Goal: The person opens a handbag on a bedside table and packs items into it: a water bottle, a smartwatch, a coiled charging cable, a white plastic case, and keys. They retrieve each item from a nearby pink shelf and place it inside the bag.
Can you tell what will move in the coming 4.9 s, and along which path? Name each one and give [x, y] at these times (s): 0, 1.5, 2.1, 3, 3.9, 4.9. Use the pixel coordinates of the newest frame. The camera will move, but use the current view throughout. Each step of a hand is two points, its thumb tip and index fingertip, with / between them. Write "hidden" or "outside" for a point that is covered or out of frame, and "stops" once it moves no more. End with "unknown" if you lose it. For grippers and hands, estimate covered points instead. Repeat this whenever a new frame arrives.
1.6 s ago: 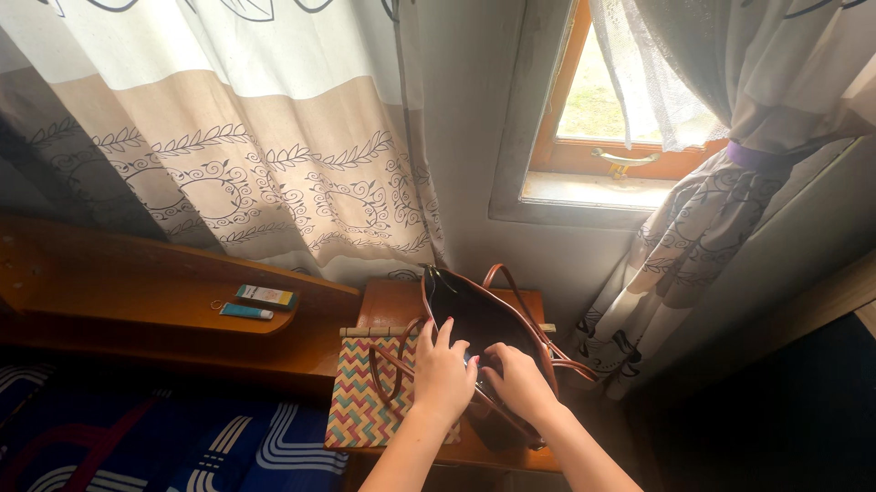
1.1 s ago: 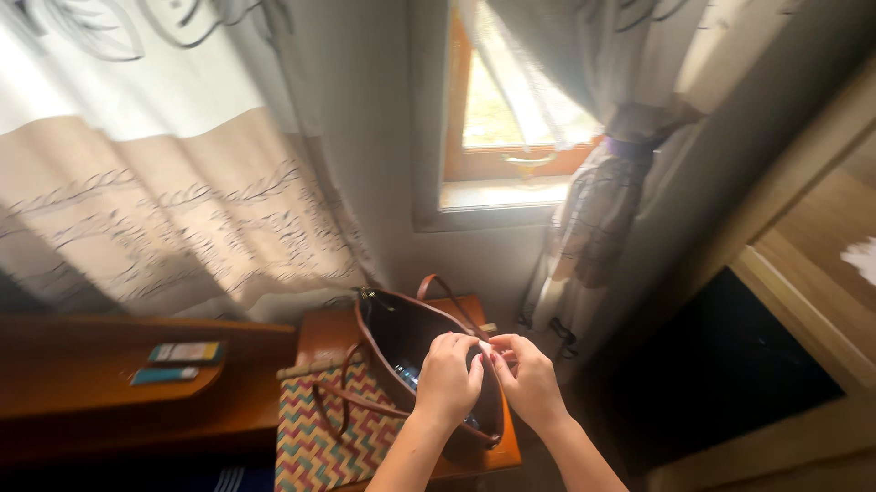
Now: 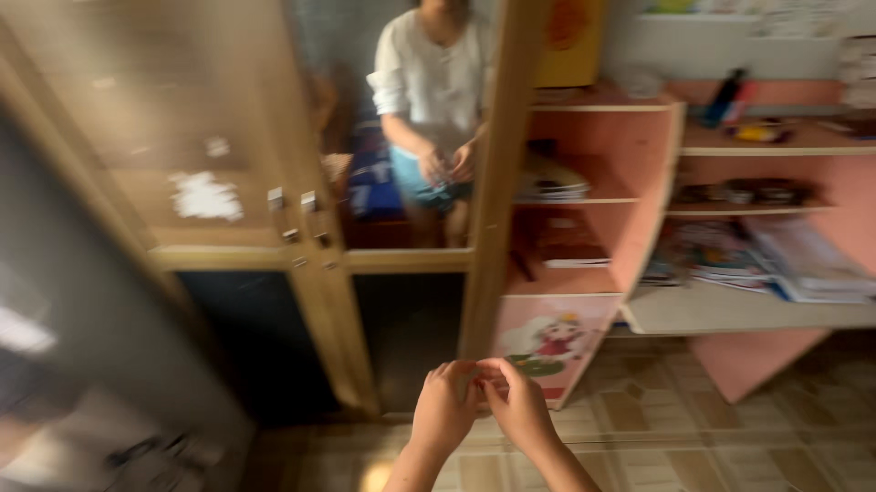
smartwatch with pale pink strap: hidden [790, 107] [790, 107] [790, 107] [749, 112] [758, 108]
left hand: [472, 381]/[471, 366] [774, 268]/[780, 261] [860, 239]/[860, 232] [850, 164]/[852, 157] [809, 77]/[805, 71] [806, 81]/[806, 69]
right hand: [486, 382]/[480, 365] [774, 284]/[782, 274] [864, 248]/[868, 239] [856, 170]/[855, 161] [845, 82]/[839, 76] [833, 77]/[836, 66]

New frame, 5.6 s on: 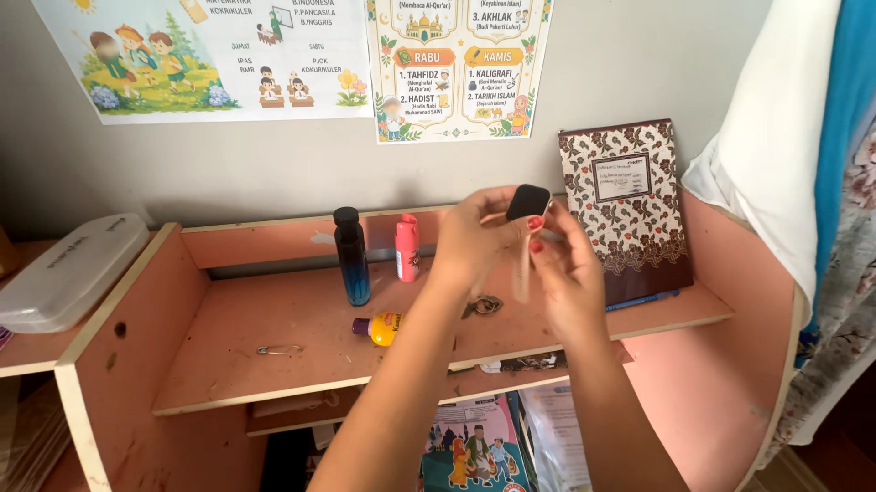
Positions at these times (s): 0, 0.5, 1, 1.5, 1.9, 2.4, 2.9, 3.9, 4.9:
smartwatch with pale pink strap: [527, 204] [485, 269] [275, 378] outside hidden hidden hidden hidden hidden
left hand: [528, 223]/[521, 196] [475, 294]/[467, 262] [194, 464]/[204, 410] unknown
right hand: [535, 244]/[549, 203] [496, 318]/[489, 282] [251, 468]/[246, 415] outside unknown

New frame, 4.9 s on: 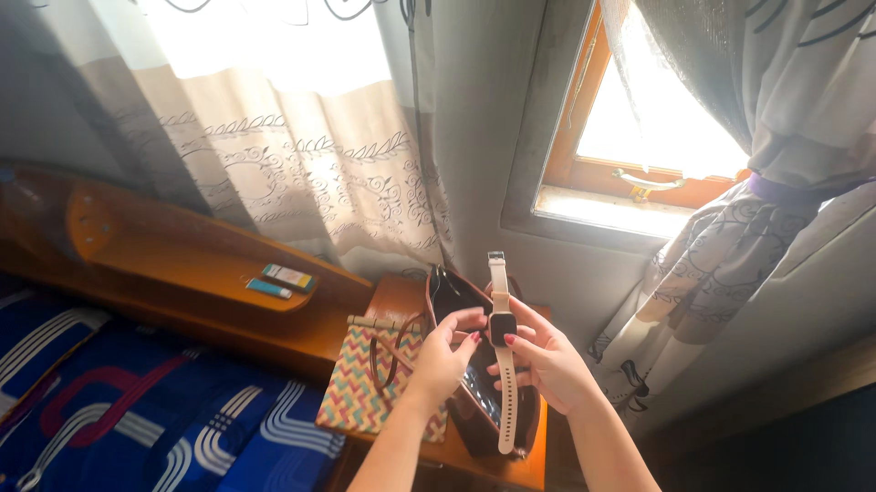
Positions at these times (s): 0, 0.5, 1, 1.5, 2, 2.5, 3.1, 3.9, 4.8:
smartwatch with pale pink strap: [502, 329] [483, 336] [488, 347] [484, 364] [478, 366] [485, 372] [485, 372] hidden hidden
left hand: [478, 336]/[483, 311] [456, 349]/[467, 334] [435, 357]/[448, 346] [435, 356]/[446, 346] [443, 364]/[448, 346] [481, 329]/[479, 300] [694, 438]/[711, 412] unknown
right hand: [508, 339]/[504, 299] [488, 343]/[485, 312] [496, 353]/[485, 325] [494, 369]/[486, 349] [489, 370]/[485, 358] [505, 331]/[500, 316] [722, 458]/[722, 433] unknown

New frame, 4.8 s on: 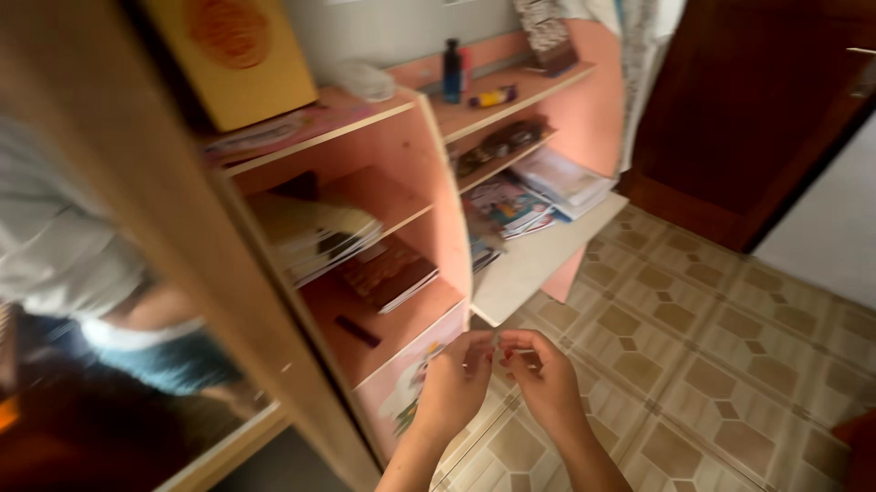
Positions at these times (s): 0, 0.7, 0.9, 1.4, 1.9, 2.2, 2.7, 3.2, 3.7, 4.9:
pale green charging cable: hidden [457, 236] [457, 236] [457, 236] [457, 236] [457, 236] [447, 220] [452, 216] [461, 211] [479, 168]
left hand: [485, 359]/[486, 335] [589, 262]/[588, 249] [576, 237]/[574, 226] [541, 199]/[539, 190] [475, 213]/[468, 208] [453, 225]/[446, 226] [456, 225]/[448, 223] [451, 220]/[457, 218] [464, 207]/[470, 206] [494, 153]/[491, 149]
right hand: [511, 354]/[504, 336] [601, 267]/[596, 257] [585, 240]/[580, 231] [549, 201]/[544, 192] [496, 201]/[491, 196] [472, 203]/[467, 196] [466, 216]/[459, 207] [469, 207]/[463, 206] [477, 196]/[473, 202] [507, 156]/[500, 160]

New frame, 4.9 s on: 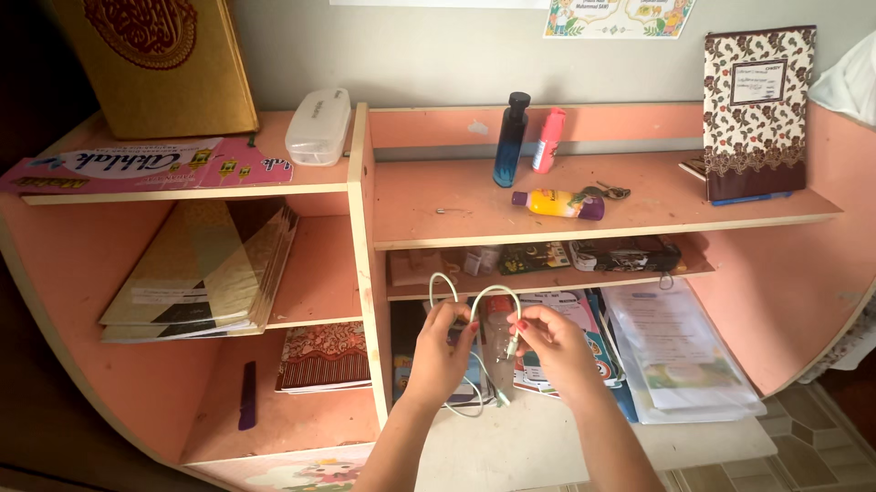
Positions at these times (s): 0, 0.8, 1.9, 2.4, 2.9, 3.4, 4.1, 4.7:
pale green charging cable: [475, 314] [471, 348] [476, 352] [483, 348] [475, 340] [477, 350] [467, 329] [471, 333]
left hand: [474, 321]/[471, 312] [471, 349]/[476, 347] [454, 331]/[478, 336] [467, 337]/[469, 322] [459, 327]/[457, 326] [465, 327]/[469, 320] [439, 311]/[447, 319] [442, 311]/[444, 321]
right hand: [520, 324]/[511, 321] [513, 320]/[509, 302] [489, 328]/[499, 324] [497, 322]/[509, 322] [477, 352]/[475, 333] [486, 363]/[482, 350] [509, 317]/[482, 326] [496, 327]/[483, 320]

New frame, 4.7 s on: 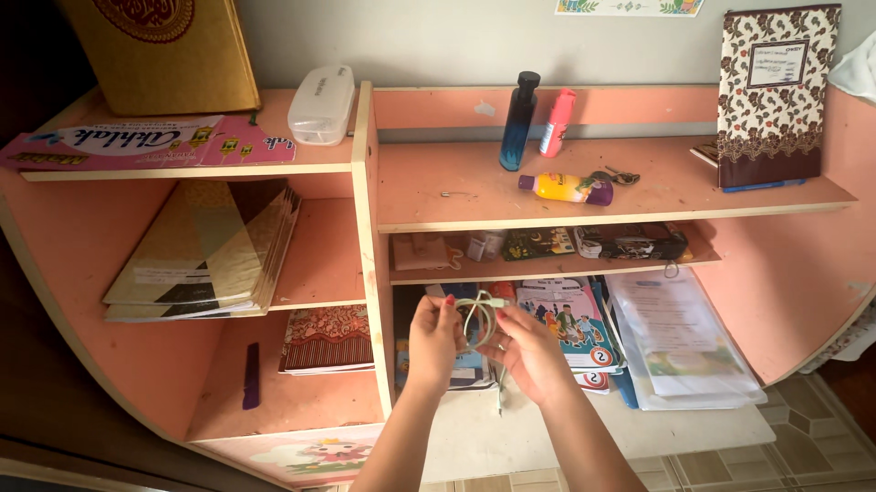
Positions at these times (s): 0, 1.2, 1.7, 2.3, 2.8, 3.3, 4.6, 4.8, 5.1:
pale green charging cable: [478, 321] [495, 327] [473, 311] [479, 323] [489, 328] [492, 328] [456, 332] [449, 329] [456, 331]
left hand: [450, 300]/[451, 309] [475, 302]/[488, 321] [443, 290]/[456, 306] [446, 304]/[459, 319] [467, 311]/[478, 333] [477, 314]/[476, 321] [429, 309]/[442, 325] [418, 306]/[430, 322] [425, 311]/[436, 328]
right hand: [504, 315]/[491, 309] [509, 304]/[503, 298] [494, 345]/[485, 358] [505, 327]/[504, 312] [505, 320]/[499, 318] [506, 311]/[495, 313] [490, 321]/[475, 352] [471, 360]/[464, 375] [491, 339]/[484, 338]

